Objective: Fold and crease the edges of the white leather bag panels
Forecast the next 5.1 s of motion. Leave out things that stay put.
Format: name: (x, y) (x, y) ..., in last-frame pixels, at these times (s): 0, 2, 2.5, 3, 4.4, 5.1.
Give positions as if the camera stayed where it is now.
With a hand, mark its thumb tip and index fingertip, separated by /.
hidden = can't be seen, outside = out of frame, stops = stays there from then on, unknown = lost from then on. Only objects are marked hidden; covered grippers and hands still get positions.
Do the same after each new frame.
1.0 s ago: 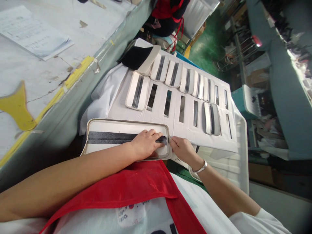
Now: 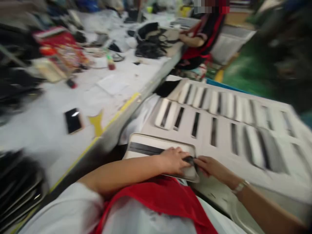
left hand: (186, 178)/(193, 169) (158, 139)/(161, 136) (144, 125)/(145, 121) (135, 144)/(128, 145) (140, 139)/(140, 134) (139, 140)/(146, 133)

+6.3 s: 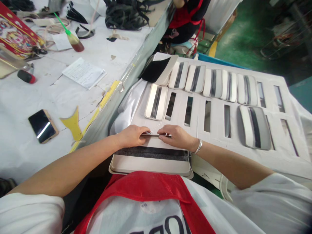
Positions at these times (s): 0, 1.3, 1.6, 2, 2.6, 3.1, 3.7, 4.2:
left hand: (145, 139)/(150, 133) (147, 137)/(150, 136) (149, 138)/(150, 139) (148, 139)/(150, 139) (148, 142)/(152, 139) (147, 143)/(155, 138) (157, 139)/(156, 141) (158, 141)/(159, 140)
right hand: (160, 136)/(157, 135) (160, 138)/(159, 138) (160, 139)/(158, 138) (160, 140)/(159, 139) (158, 142)/(160, 142) (174, 138)/(171, 133) (174, 138)/(170, 138) (174, 140)/(171, 139)

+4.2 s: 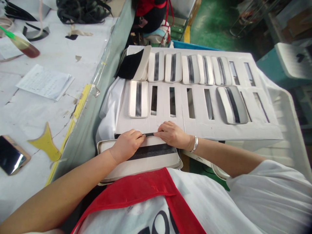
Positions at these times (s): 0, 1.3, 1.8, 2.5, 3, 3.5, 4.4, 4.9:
large white leather panel with black zipper: (140, 153) (139, 154) (139, 153) (135, 154) (133, 155) (131, 153) (134, 153) (135, 154)
left hand: (143, 140)/(144, 138) (154, 140)/(156, 138) (156, 141)/(157, 139) (104, 142)/(112, 137) (106, 146)/(116, 142) (103, 145)/(115, 141) (105, 148)/(114, 142) (105, 149)/(116, 144)
right hand: (158, 135)/(155, 135) (167, 136)/(166, 135) (166, 138)/(166, 138) (125, 138)/(122, 139) (125, 142)/(123, 142) (126, 143)/(123, 142) (124, 141)/(129, 137) (152, 137)/(157, 134)

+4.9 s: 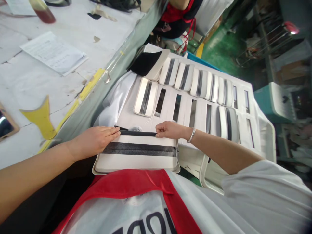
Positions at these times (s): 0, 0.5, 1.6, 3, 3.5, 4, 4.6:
left hand: (108, 138)/(119, 136) (115, 149)/(124, 142) (131, 174)/(131, 172) (138, 180)/(136, 180) (138, 178)/(141, 174) (140, 178)/(141, 174) (140, 177)/(149, 172)
right hand: (157, 137)/(163, 136) (162, 148)/(163, 148) (144, 172)/(146, 174) (154, 171)/(158, 161) (159, 174)/(158, 175) (160, 181)/(159, 180) (159, 170)/(160, 171)

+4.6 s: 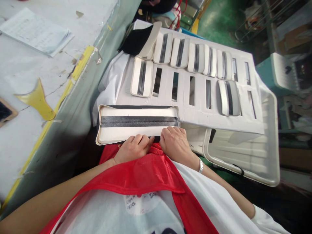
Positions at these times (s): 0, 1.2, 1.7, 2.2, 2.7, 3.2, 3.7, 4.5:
large white leather panel with black zipper: (138, 123) (140, 123) (140, 123) (141, 122) (138, 122) (135, 121) (133, 119) (137, 121)
left hand: (146, 143)/(153, 138) (156, 143)/(160, 139) (162, 142)/(168, 136) (119, 146)/(117, 140) (111, 142)/(111, 143) (109, 137)/(109, 140) (107, 135)/(107, 136) (112, 135)/(100, 115)
right hand: (163, 136)/(164, 138) (173, 136)/(171, 139) (173, 135)/(183, 126) (157, 141)/(155, 151) (133, 140)/(129, 149) (126, 138)/(119, 150) (109, 137)/(103, 149) (158, 135)/(151, 146)

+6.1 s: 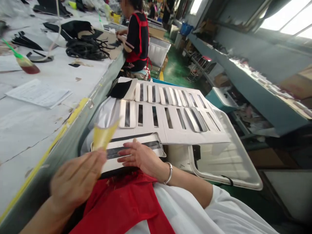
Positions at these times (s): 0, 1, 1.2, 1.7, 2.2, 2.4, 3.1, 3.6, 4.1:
yellow plastic scraper: (103, 138) (165, 135) (165, 134) (165, 134) (164, 132) (164, 132) (166, 136) (167, 144) (169, 143)
left hand: (110, 168)/(122, 160) (156, 126)/(157, 130) (156, 128)/(155, 133) (156, 129)/(151, 134) (155, 131)/(152, 137) (155, 132)/(152, 138) (156, 134)/(156, 138) (158, 136)/(158, 138) (159, 137)/(156, 137)
right hand: (133, 141)/(123, 148) (158, 128)/(161, 134) (157, 128)/(160, 133) (156, 128)/(159, 133) (155, 128)/(158, 133) (154, 129)/(157, 133) (156, 131)/(159, 136) (159, 135)/(162, 142) (159, 138)/(161, 140)

